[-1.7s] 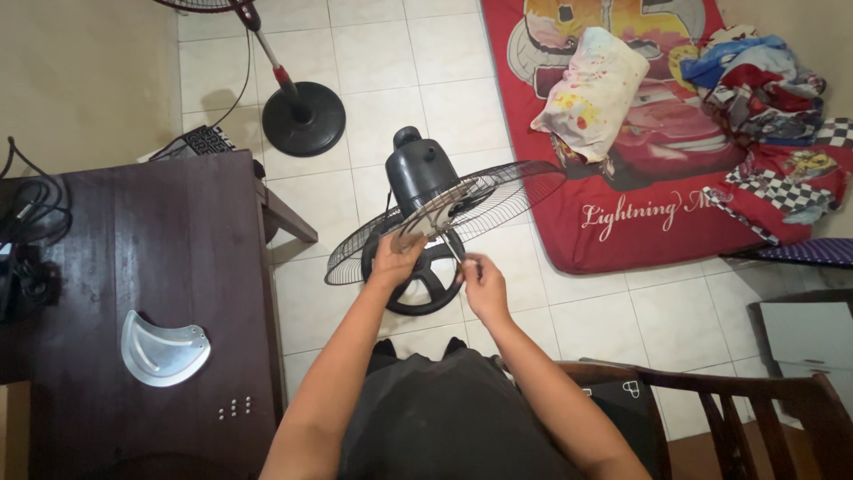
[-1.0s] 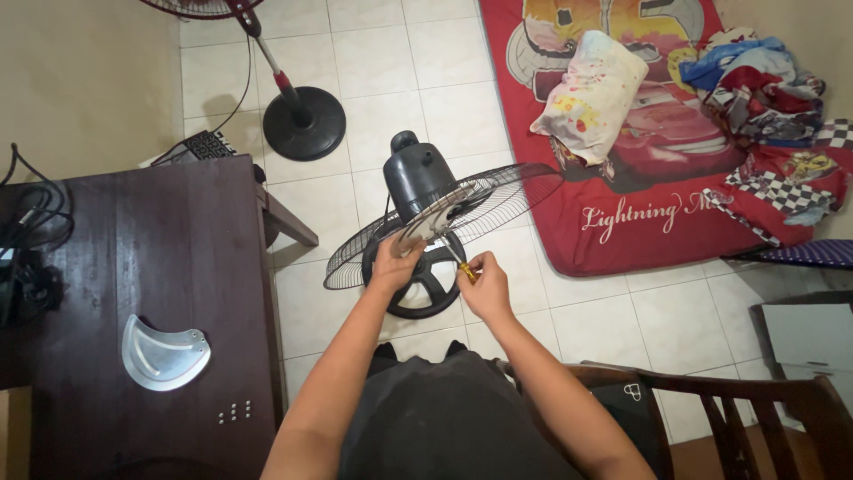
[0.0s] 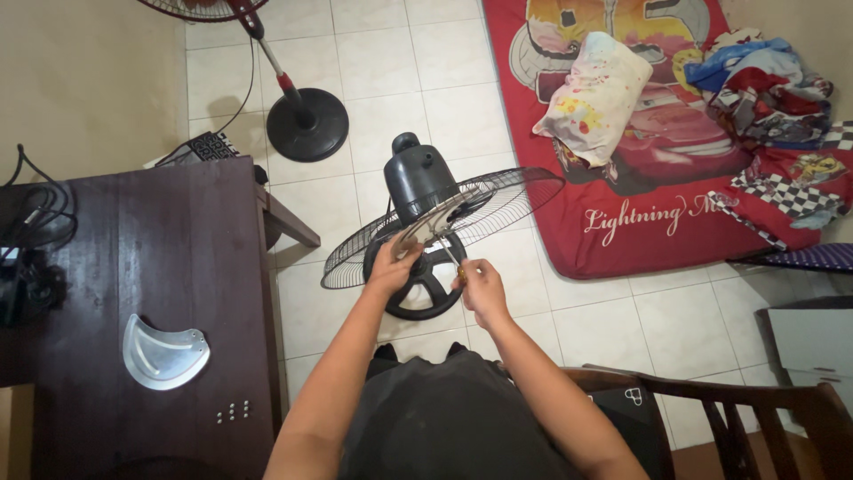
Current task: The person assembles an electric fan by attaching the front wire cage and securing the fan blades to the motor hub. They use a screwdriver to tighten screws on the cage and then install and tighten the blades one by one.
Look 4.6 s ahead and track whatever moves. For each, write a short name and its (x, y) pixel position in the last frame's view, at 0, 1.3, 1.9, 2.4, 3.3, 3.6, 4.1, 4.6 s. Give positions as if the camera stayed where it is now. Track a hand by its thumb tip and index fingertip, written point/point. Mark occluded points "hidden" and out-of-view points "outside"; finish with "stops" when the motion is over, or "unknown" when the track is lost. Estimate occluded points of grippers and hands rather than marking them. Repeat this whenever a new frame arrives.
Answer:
yellow-handled screwdriver: (457, 264) (459, 267) (455, 278) (402, 304) (213, 467) (194, 472) (192, 463) (330, 351)
curved metal fan blade: (424, 228) (425, 232) (407, 257) (339, 308) (242, 453) (242, 453) (242, 453) (236, 405)
black standing fan with rear wire cage: (426, 197) (426, 201) (423, 211) (394, 232) (367, 285) stops
small silver screw: (220, 415) (220, 415) (220, 415) (220, 415) hidden hidden hidden (301, 406)
left hand: (422, 249)/(417, 233) (424, 248)/(423, 241) (414, 268)/(411, 252) (357, 310)/(343, 298) outside outside outside (303, 416)/(300, 414)
right hand: (465, 260)/(461, 269) (457, 269)/(455, 267) (455, 285)/(456, 276) (404, 313)/(404, 305) (213, 472)/(213, 464) (198, 477)/(194, 469) (191, 464)/(185, 464) (328, 373)/(323, 369)

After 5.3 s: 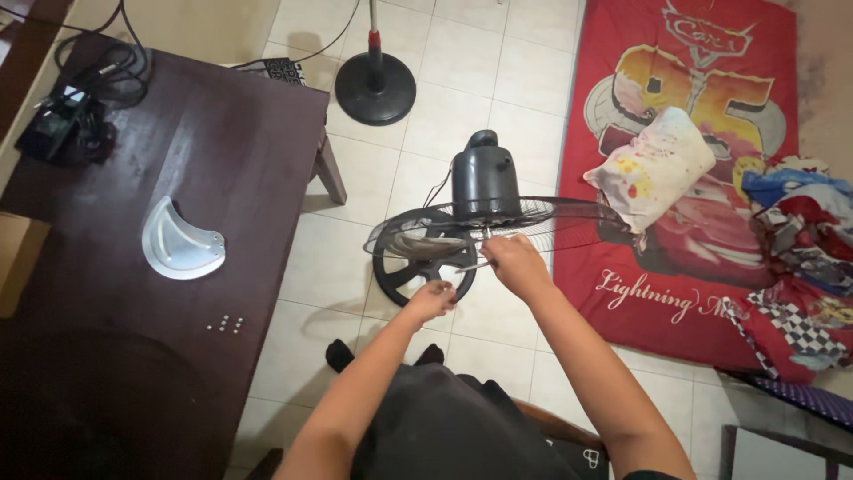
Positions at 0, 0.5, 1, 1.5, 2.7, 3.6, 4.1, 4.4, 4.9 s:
yellow-handled screwdriver: (482, 264) (516, 240) (496, 245) (491, 250) (486, 241) (471, 273) (475, 268) (475, 270) (469, 280)
curved metal fan blade: (429, 247) (452, 232) (453, 227) (451, 225) (444, 224) (457, 221) (467, 217) (469, 219) (473, 224)
small silver screw: (449, 289) (452, 247) (461, 242) (462, 240) (463, 238) hidden hidden hidden hidden
left hand: (453, 288)/(451, 284) (453, 241)/(456, 238) (457, 240)/(457, 235) (454, 244)/(456, 236) (451, 240)/(453, 235) (460, 237)/(459, 226) (463, 236)/(458, 219) (461, 235)/(461, 225) (463, 236)/(461, 232)
right hand: (486, 254)/(486, 251) (494, 244)/(499, 240) (466, 249)/(467, 246) (464, 245)/(465, 243) (462, 239)/(477, 248) (467, 285)/(472, 268) (472, 281)/(475, 260) (468, 284)/(486, 277) (475, 280)/(470, 286)

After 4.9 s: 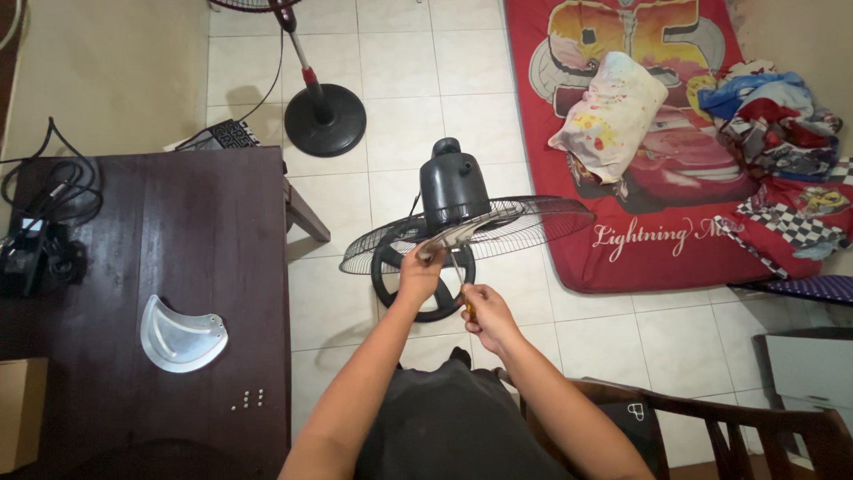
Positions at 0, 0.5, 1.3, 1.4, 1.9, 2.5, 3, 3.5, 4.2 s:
yellow-handled screwdriver: (464, 289) (463, 290) (467, 287) (467, 287) (467, 284) (467, 281) (468, 266) (468, 278) (443, 285)
curved metal fan blade: (445, 240) (445, 239) (448, 243) (450, 241) (448, 241) (448, 240) (454, 240) (445, 244) (384, 280)
black standing fan with rear wire cage: (456, 203) (458, 201) (460, 203) (462, 203) (460, 202) (458, 202) (459, 202) (455, 204) (443, 216)
left hand: (444, 250)/(442, 247) (441, 253)/(438, 249) (445, 253)/(442, 249) (445, 254)/(443, 244) (444, 253)/(443, 248) (443, 253)/(440, 251) (448, 251)/(451, 242) (446, 253)/(451, 243) (387, 282)/(377, 275)
right hand: (469, 288)/(466, 295) (466, 288)/(464, 293) (478, 291)/(464, 297) (474, 288)/(470, 294) (465, 293)/(465, 293) (471, 292)/(471, 294) (473, 281)/(469, 264) (474, 282)/(464, 275) (442, 295)/(447, 289)

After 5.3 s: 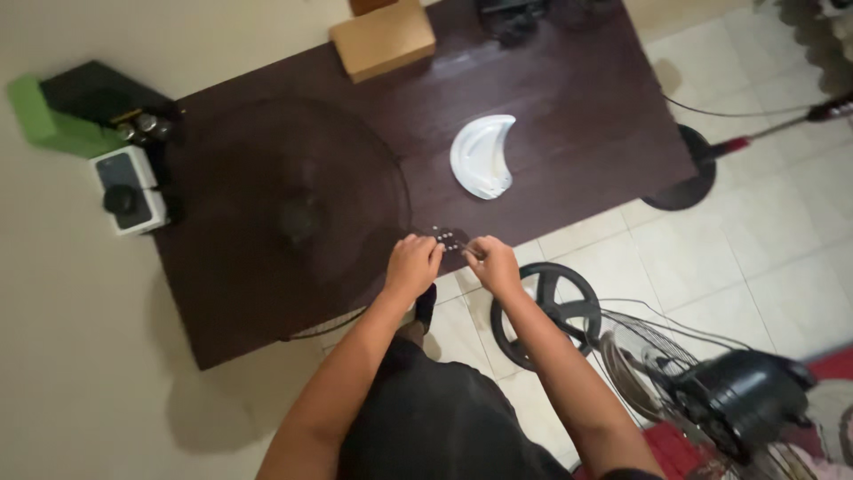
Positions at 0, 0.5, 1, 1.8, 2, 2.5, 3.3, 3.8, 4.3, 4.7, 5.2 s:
yellow-handled screwdriver: (471, 249) (432, 224) (500, 265) (645, 416) (692, 449) outside (702, 440) (691, 420) (686, 415) (694, 444) (674, 437)
curved metal fan blade: (629, 377) (629, 377) (629, 377) (688, 401) (702, 415) (658, 381) (678, 368) (689, 366) (693, 369) stops
black standing fan with rear wire cage: (730, 403) (730, 403) (730, 403) (732, 401) (747, 410) (711, 388) (730, 387) stops
small silver screw: hidden hidden (488, 256) (571, 390) (595, 392) (631, 390) (673, 397) (675, 387) stops
left hand: (443, 247)/(434, 253) (408, 244)/(404, 236) (483, 267)/(483, 262) (569, 394)/(565, 389) (594, 386)/(590, 384) (630, 385)/(628, 375) (651, 380)/(652, 382) (661, 381)/(661, 376) (665, 383)/(664, 374) stops
right hand: (464, 253)/(471, 249) (428, 230)/(435, 225) (489, 269)/(499, 273) (656, 417)/(664, 411) (688, 436)/(694, 438) (716, 475)/(721, 479) (684, 411)/(691, 410) (679, 399)/(688, 395) (675, 397)/(687, 397) (688, 430)/(697, 429) (657, 437)/(679, 428)

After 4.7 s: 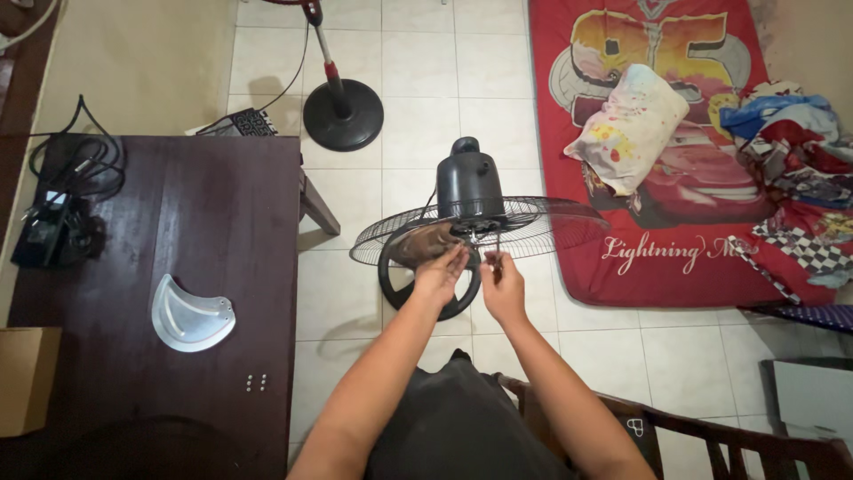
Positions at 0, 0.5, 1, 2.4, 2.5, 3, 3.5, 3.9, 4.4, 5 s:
yellow-handled screwdriver: (497, 263) (481, 282) (477, 282) (475, 279) (485, 280) (499, 278) (497, 282) (506, 281) stops
curved metal fan blade: (425, 243) (429, 241) (430, 241) (437, 237) (450, 234) (463, 234) (470, 241) (461, 248) stops
left hand: (455, 249)/(455, 248) (459, 246)/(459, 245) (460, 247)/(460, 244) (457, 247)/(454, 242) (463, 247)/(455, 238) (458, 249)/(460, 244) (466, 249)/(469, 238) (468, 256)/(480, 239) (465, 254)/(475, 241) (465, 251)/(470, 244)
right hand: (485, 263)/(487, 255) (476, 298)/(477, 273) (475, 293)/(475, 271) (468, 287)/(474, 286) (475, 292)/(485, 289) (498, 285)/(503, 279) (505, 283)/(493, 292) (505, 291)/(510, 290) (505, 283)/(515, 281) (498, 283)/(507, 281)

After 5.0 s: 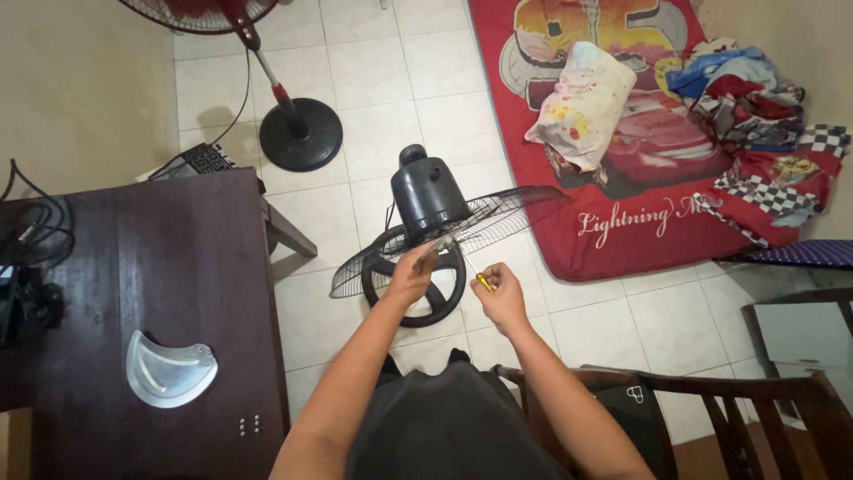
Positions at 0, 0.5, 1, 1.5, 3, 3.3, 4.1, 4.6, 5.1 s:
left hand: (436, 252)/(440, 244) (436, 254)/(439, 252) (435, 253)/(434, 251) (436, 252)/(436, 253) (442, 256)/(447, 237) (438, 256)/(446, 245) (449, 256)/(458, 236) stops
right hand: (472, 277)/(481, 274) (475, 283)/(483, 280) (478, 286)/(485, 283) (477, 284)/(482, 281) (474, 277)/(476, 263) (477, 276)/(473, 264) (480, 289)/(473, 272) (474, 287)/(468, 271) (469, 285)/(463, 274)

